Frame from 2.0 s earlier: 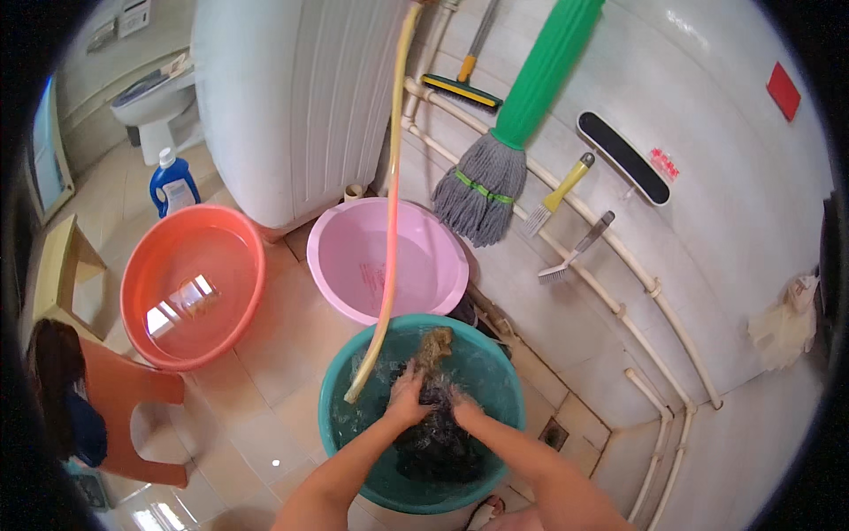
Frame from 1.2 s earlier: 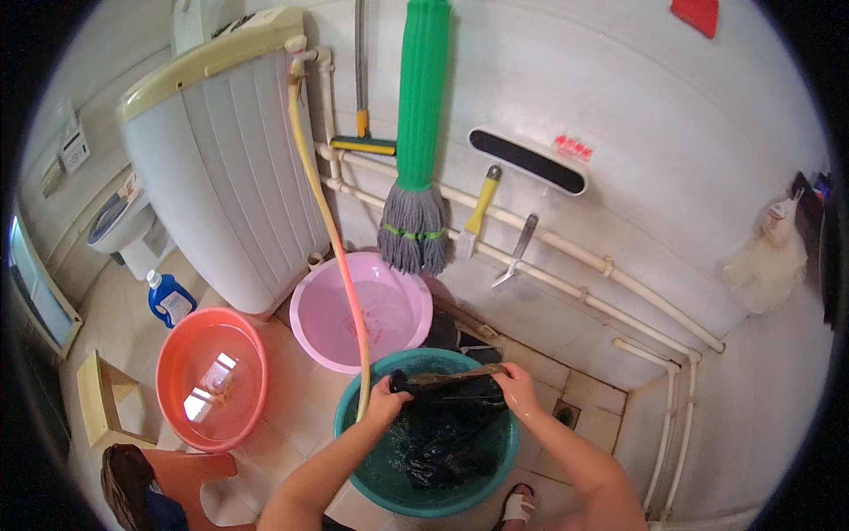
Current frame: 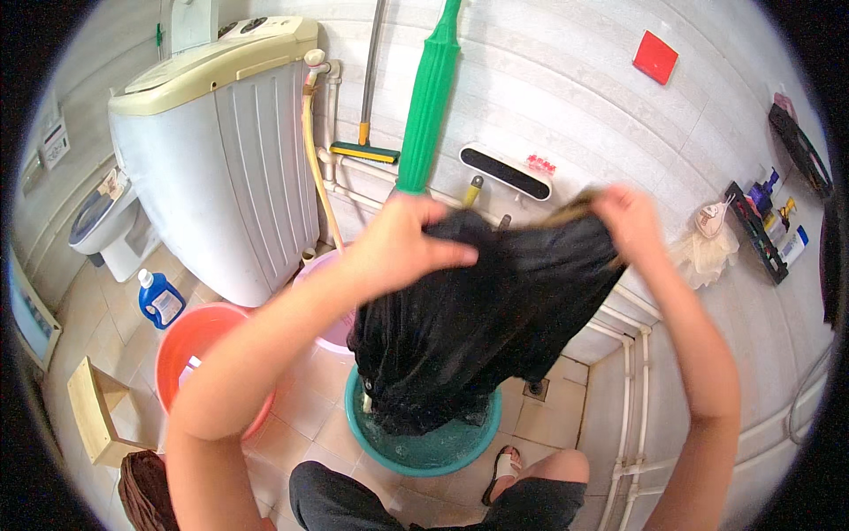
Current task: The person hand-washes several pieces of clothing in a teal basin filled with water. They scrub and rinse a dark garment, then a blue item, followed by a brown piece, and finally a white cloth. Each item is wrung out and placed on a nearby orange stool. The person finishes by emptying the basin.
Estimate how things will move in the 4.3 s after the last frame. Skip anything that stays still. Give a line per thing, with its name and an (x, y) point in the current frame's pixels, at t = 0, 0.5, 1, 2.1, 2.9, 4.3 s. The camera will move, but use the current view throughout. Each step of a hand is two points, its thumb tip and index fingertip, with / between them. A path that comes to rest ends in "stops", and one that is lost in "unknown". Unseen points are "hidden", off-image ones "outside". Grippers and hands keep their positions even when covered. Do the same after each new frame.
black garment: (458, 312) (423, 393) (424, 405) (470, 376) (414, 411) (413, 406)
left hand: (464, 261)/(456, 238) (419, 404)/(416, 390) (428, 417)/(424, 403) (462, 361)/(465, 343) (413, 414)/(406, 406) (416, 386)/(401, 389)
right hand: (597, 207)/(595, 210) (448, 397)/(442, 380) (437, 418)/(439, 416) (479, 361)/(477, 327) (430, 395)/(429, 387) (431, 395)/(436, 382)

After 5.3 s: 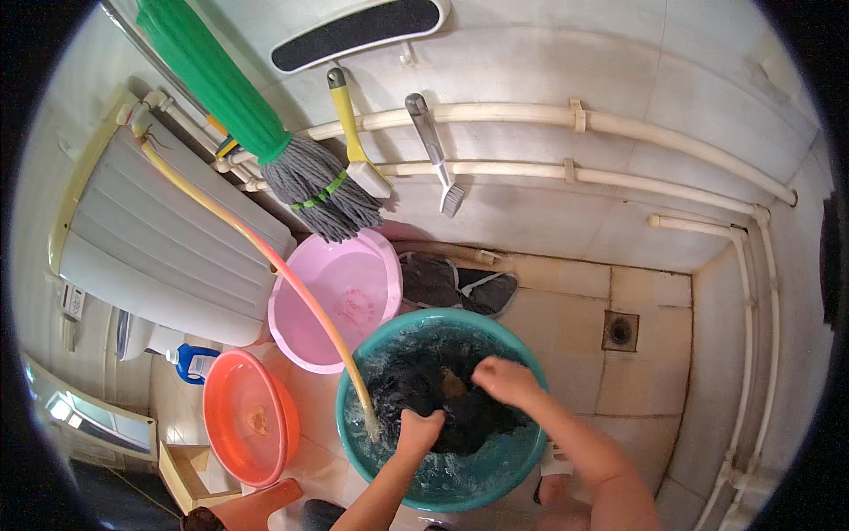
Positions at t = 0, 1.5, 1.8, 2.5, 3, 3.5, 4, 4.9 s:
black garment: (444, 398) (442, 411) (456, 412) (462, 402) (436, 411) (458, 393) (450, 390) (412, 386)
left hand: (440, 410)/(433, 405) (417, 396)/(421, 385) (424, 391)/(419, 392) (424, 383)/(446, 392) (419, 385)/(448, 369) (423, 400)/(445, 384) (418, 393)/(448, 382) (388, 388)/(377, 371)
right hand: (470, 372)/(477, 372) (449, 394)/(454, 382) (468, 402)/(464, 368) (458, 389)/(446, 359) (422, 490)/(393, 471) (486, 360)/(483, 340) (471, 343)/(450, 343) (431, 343)/(401, 352)

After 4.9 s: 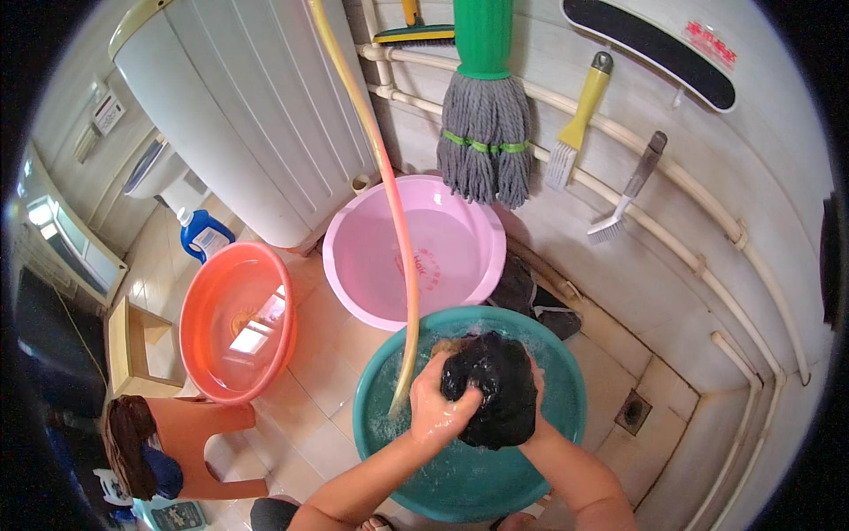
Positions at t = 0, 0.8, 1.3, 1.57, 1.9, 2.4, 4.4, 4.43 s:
black garment: (494, 389) (476, 406) (488, 417) (477, 434) (461, 450) (387, 408) (459, 294) (461, 291)
brown garment: (129, 438) (129, 438) (129, 438) (129, 438) (129, 438) (129, 438) (182, 476) (201, 478)
blue garment: (163, 474) (163, 474) (163, 474) (163, 474) (163, 474) (163, 474) (282, 507) (307, 510)
left hand: (474, 382)/(465, 358) (460, 421)/(443, 395) (478, 443)/(462, 420) (468, 458)/(454, 440) (451, 465)/(443, 444) (338, 400)/(348, 388) (195, 438)/(176, 409) (227, 441)/(206, 412)
right hand: (530, 352)/(494, 348) (481, 361)/(452, 361) (463, 348)/(428, 351) (445, 379)/(416, 380) (422, 417)/(397, 411) (435, 379)/(414, 375) unknown

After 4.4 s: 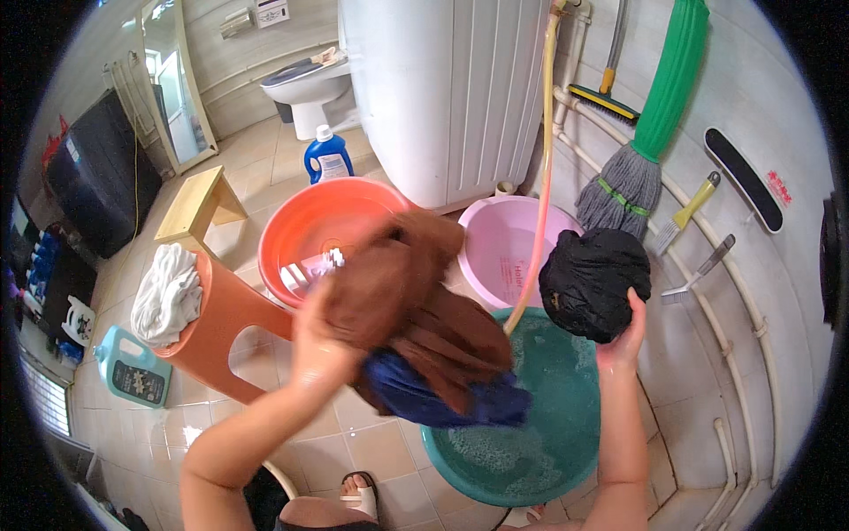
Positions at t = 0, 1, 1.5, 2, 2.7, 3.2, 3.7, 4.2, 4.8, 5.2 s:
black garment: (594, 284) (543, 297) (546, 300) (559, 300) (541, 298) (531, 302) (521, 306) (522, 295) (575, 284) (472, 333)
brown garment: (411, 303) (530, 395) (526, 396) (528, 413) stops
blue garment: (440, 397) (480, 361) (466, 363) (469, 348) (475, 381) (472, 379) (450, 391) stops
white cloth: (166, 295) (166, 295) (166, 295) (166, 295) (166, 295) (166, 295) (173, 283) (198, 295) (515, 414) (494, 423)
left hand: (370, 308)/(357, 274) (510, 409)/(520, 394) (490, 408)/(494, 400) (458, 377)/(463, 360) (512, 439)/(511, 424) (451, 389)/(459, 375) (186, 293)/(132, 298) (189, 304)/(181, 299) (514, 425)/(513, 409) (441, 338)/(445, 327)
right hand: (640, 294)/(625, 275) (579, 299)/(568, 286) (585, 303)/(570, 289) (596, 305)/(583, 290) (579, 298)/(568, 288) (570, 302)/(551, 290) (562, 306)/(544, 294) (566, 297)/(547, 283) (622, 293)/(600, 279) (517, 326)/(491, 320)

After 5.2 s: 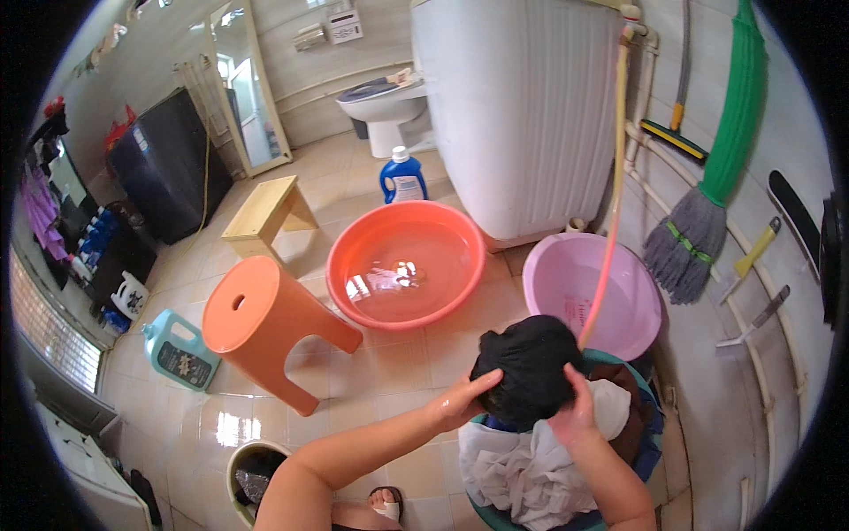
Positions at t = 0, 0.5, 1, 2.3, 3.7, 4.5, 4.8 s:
black garment: (528, 369) (275, 272) (236, 291) stops
brown garment: (629, 414) (629, 414) (629, 414) (629, 414) (629, 414) (590, 435) (586, 437)
white cloth: (531, 465) (531, 465) (531, 465) (552, 453) (554, 435) (541, 439) (538, 436)
left hand: (498, 373)/(503, 360) (233, 283)/(243, 277) (242, 283)/(220, 263) (553, 459)/(565, 445) (522, 479)/(529, 468) (533, 484)/(551, 446) (543, 477)/(553, 442)
right hand: (572, 366)/(548, 358) (537, 359)/(518, 356) (574, 361)/(572, 347) (567, 451)/(584, 432) (543, 467)/(538, 460) (572, 481)/(583, 454) (576, 453)/(584, 436)

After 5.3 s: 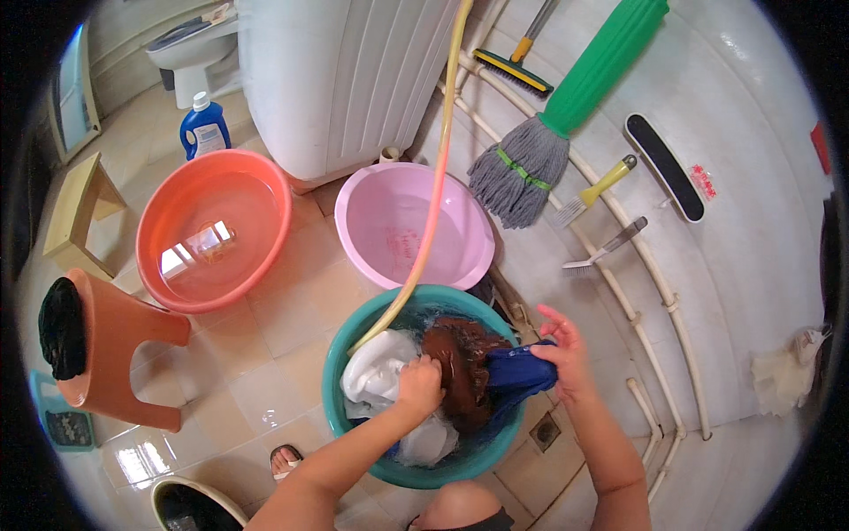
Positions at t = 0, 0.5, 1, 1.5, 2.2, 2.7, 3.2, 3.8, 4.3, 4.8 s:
brown garment: (460, 368) (425, 339) (425, 339) (425, 339) (425, 339) (425, 339) (425, 339) (425, 340) (437, 335) (431, 325)
blue garment: (517, 373) (496, 368) (460, 371) (463, 377) (450, 389) (464, 386) (457, 387) (483, 359) (505, 358) (523, 343)
left hand: (442, 392)/(435, 369) (439, 364)/(431, 367) (435, 385)/(431, 366) (446, 333)/(464, 348) (448, 371)/(432, 347) (447, 345)/(462, 360) (447, 361)/(454, 358) (427, 390)/(433, 363) (439, 385)/(440, 358) (457, 361)/(462, 338)
right hand: (531, 352)/(540, 311) (557, 336)/(564, 306) (452, 392)/(460, 366) (446, 379)/(462, 351) (457, 378)/(464, 361) (465, 366)/(468, 352) (465, 364)/(471, 355) (439, 404)/(443, 385) (547, 353)/(538, 333) (587, 322)/(581, 302)

